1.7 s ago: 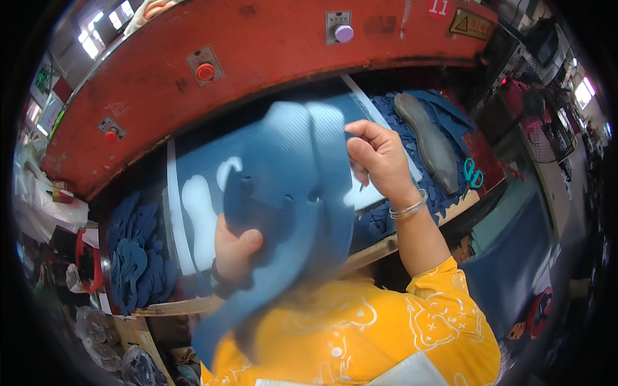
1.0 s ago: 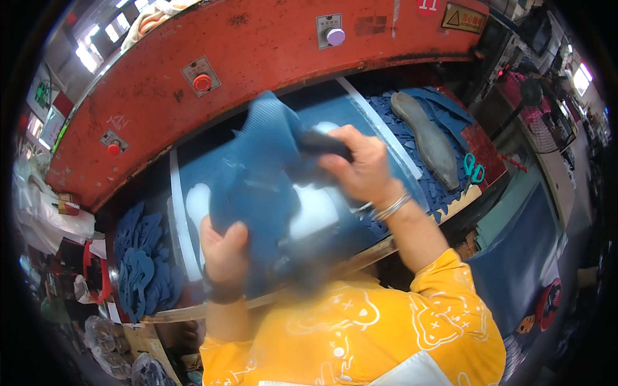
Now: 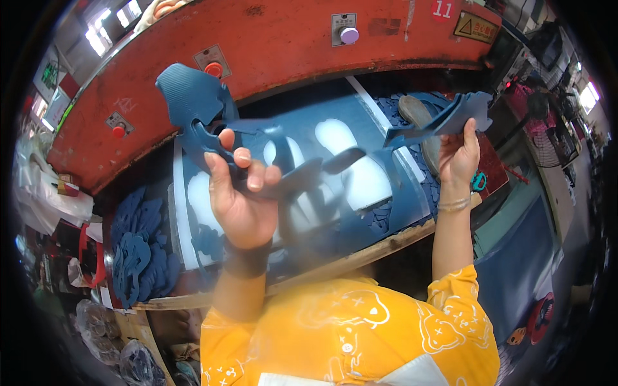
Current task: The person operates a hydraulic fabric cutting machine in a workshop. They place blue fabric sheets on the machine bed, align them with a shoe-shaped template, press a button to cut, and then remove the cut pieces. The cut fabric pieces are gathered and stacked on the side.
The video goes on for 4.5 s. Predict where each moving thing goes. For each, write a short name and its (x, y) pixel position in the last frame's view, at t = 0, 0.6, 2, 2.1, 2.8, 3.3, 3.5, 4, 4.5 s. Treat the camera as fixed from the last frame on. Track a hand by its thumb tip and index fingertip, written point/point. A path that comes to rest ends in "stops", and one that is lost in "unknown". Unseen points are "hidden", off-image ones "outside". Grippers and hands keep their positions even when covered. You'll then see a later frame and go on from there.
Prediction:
bunch of blue cut fabric pieces: (217, 135) (268, 159) (317, 154) (318, 146) (270, 176) (125, 241) (124, 233) (207, 182) (112, 227)
jagged blue fabric scrap: (454, 116) (379, 74) hidden hidden (436, 86) hidden hidden hidden hidden
left hand: (201, 166)/(221, 138) (312, 202)/(291, 150) (329, 146)/(328, 152) (331, 148)/(331, 154) (250, 228)/(284, 249) (115, 273)/(126, 281) (111, 265)/(120, 265) (178, 190)/(206, 156) (90, 233)/(100, 204)
right hand: (471, 121)/(461, 117) (393, 78)/(379, 82) (347, 189)/(345, 178) (356, 175)/(353, 166) (404, 96)/(398, 99) (386, 118)/(388, 117) (424, 127)/(425, 115) (365, 144)/(371, 116) (373, 117)/(365, 97)

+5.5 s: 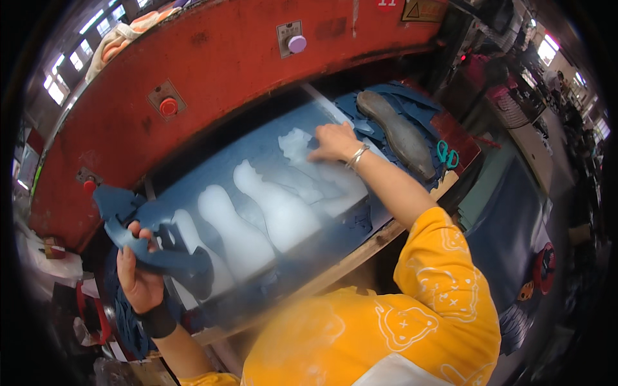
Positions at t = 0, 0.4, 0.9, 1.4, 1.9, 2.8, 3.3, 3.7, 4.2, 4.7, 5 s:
bunch of blue cut fabric pieces: (145, 241) (169, 219) (183, 216) (191, 196) (237, 173) (166, 202) (76, 300) (70, 322) (72, 343) (93, 338) (140, 322)
blue fabric offcut: hidden (320, 162) (320, 162) (302, 155) (391, 139) hidden hidden hidden hidden hidden hidden
left hand: (126, 250)/(132, 222) (156, 231)/(164, 206) (171, 223)/(180, 200) (189, 200)/(199, 180) (247, 205)/(252, 190) (153, 227)/(174, 217) (105, 316)/(94, 295) unknown
right hand: (313, 157)/(323, 142) (333, 116)/(346, 78) (304, 151)/(301, 134) (312, 167)/(319, 157) (258, 177)/(250, 116) (363, 95)/(341, 66) (71, 316)/(70, 307) (68, 299)/(59, 269) (111, 317)/(102, 277) (108, 301)/(102, 282) (144, 297)/(130, 278)

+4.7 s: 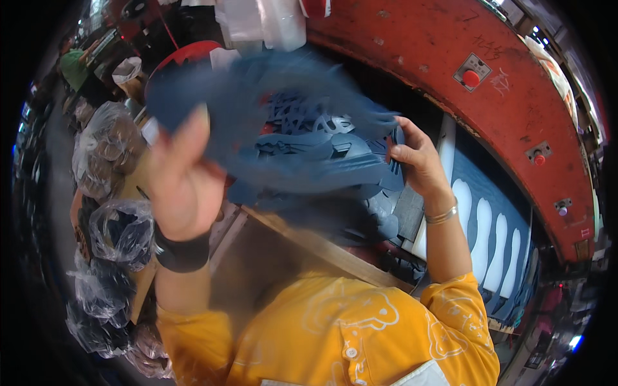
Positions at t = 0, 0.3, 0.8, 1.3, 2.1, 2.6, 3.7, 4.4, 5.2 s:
bunch of blue cut fabric pieces: (270, 121) (299, 174) (310, 179) (293, 163) (291, 172) (303, 175) (211, 125) (173, 160) (165, 169)
left hand: (180, 127)/(200, 91) (232, 193)/(216, 178) (253, 209)/(247, 192) (243, 168)/(240, 143) (262, 173)/(256, 138) (245, 193)/(255, 160) (166, 155)/(176, 122) (159, 188)/(152, 184) (162, 203)/(158, 195)
right hand: (388, 149)/(385, 120) (359, 176)/(369, 146) (369, 188)/(377, 168) (352, 160)/(363, 116) (307, 179)/(310, 144) (348, 187)/(357, 145) (294, 106)/(284, 59) (185, 133)/(178, 128) (169, 165)/(162, 164)

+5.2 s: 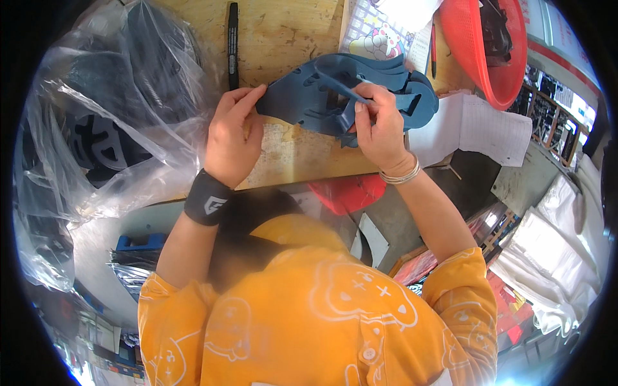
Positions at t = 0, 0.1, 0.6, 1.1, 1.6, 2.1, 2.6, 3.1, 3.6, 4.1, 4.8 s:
bunch of blue cut fabric pieces: (343, 95) (343, 94) (352, 93) (350, 93) (355, 92) (351, 92) (354, 91) (358, 90) (353, 90) (355, 90) (367, 92)
left hand: (257, 117)/(263, 90) (263, 122)/(264, 92) (306, 108)/(296, 74) (265, 115)/(278, 78) (296, 107)/(304, 71) (263, 109)/(286, 79) (298, 117)/(302, 77) (277, 107)/(285, 93) (264, 100)/(285, 70) (285, 97)/(308, 53) (311, 57)/(311, 47)
right hand: (356, 104)/(353, 84) (351, 102)/(350, 81) (325, 111)/(323, 81) (334, 105)/(328, 84) (326, 111)/(328, 79) (336, 105)/(335, 81) (323, 113)/(334, 80) (326, 114)/(338, 82) (340, 105)/(349, 79) stops

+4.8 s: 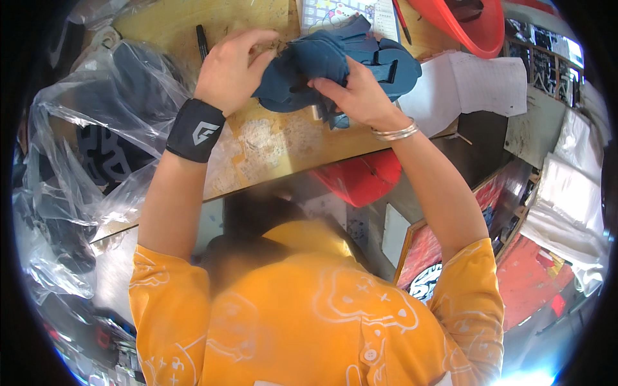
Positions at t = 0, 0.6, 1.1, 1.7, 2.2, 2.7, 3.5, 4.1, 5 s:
bunch of blue cut fabric pieces: (336, 69) (402, 114) hidden hidden hidden hidden hidden hidden hidden
grey shoe-shaped cutting die: hidden hidden hidden (402, 341) (402, 341) (402, 341) (399, 344) (423, 318) (432, 303)
large blue fabric sheet: hidden hidden (430, 339) (430, 329) (412, 335) (412, 335) (415, 322) (418, 313) (418, 313)
left hand: (271, 51)/(270, 43) (216, 49)/(204, 24) (409, 319)/(422, 310) (429, 302)/(440, 289) (431, 297)/(436, 290) (350, 348)/(351, 343) (410, 322)/(420, 318) stops
right hand: (316, 84)/(317, 62) (327, 202)/(347, 148) (358, 357)/(362, 354) (386, 339)/(389, 340) (378, 353)/(383, 352) (386, 339)/(393, 338) (398, 348)/(404, 342) (418, 328)/(431, 318) (427, 311)/(440, 306)

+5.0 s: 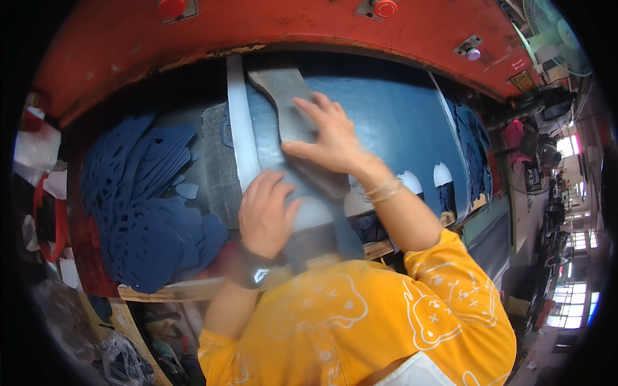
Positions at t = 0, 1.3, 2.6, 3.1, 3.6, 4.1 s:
grey shoe-shaped cutting die: (299, 125) hidden (312, 120) (349, 117) (348, 89) hidden
left hand: (294, 203)/(288, 190) (299, 113)/(292, 118) (335, 248)/(320, 254) (337, 255)/(324, 261) (317, 182)/(305, 188) (301, 121)/(292, 132)
right hand: (300, 147)/(307, 104) (387, 117)/(389, 101) (317, 140)/(305, 95) (343, 144)/(342, 103) (473, 48)/(484, 56) (408, 116)/(408, 101)

